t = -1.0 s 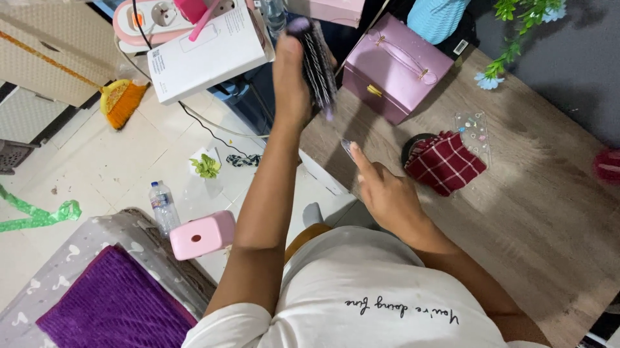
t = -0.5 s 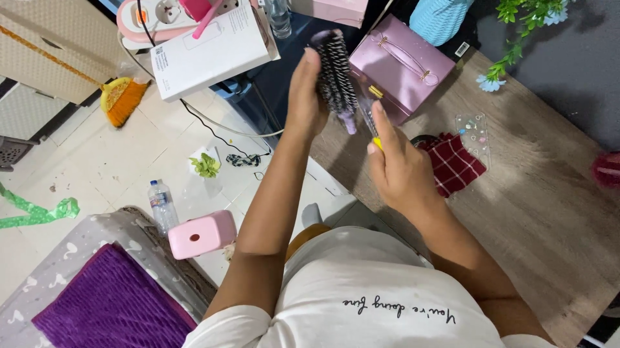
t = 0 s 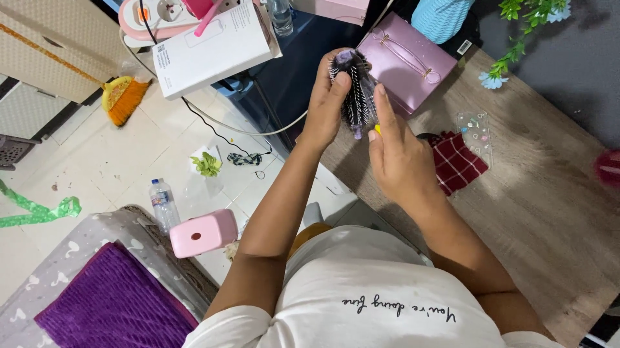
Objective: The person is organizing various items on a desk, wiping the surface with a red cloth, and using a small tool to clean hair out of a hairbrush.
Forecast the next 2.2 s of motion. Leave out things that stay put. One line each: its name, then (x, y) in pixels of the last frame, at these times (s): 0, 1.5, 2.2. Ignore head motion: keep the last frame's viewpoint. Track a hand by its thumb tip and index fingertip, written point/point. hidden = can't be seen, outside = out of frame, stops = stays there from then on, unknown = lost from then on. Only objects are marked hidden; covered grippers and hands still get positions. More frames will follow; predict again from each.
purple round hairbrush with black bristles: (354, 91) (348, 82) (363, 100)
small cutter tool with yellow handle: (376, 121) (386, 151) (384, 138)
left hand: (343, 73)/(352, 56) (326, 56)/(344, 34) (353, 75)/(362, 57)
right hand: (373, 135)/(380, 92) (385, 164)/(396, 133) (383, 155)/(387, 113)

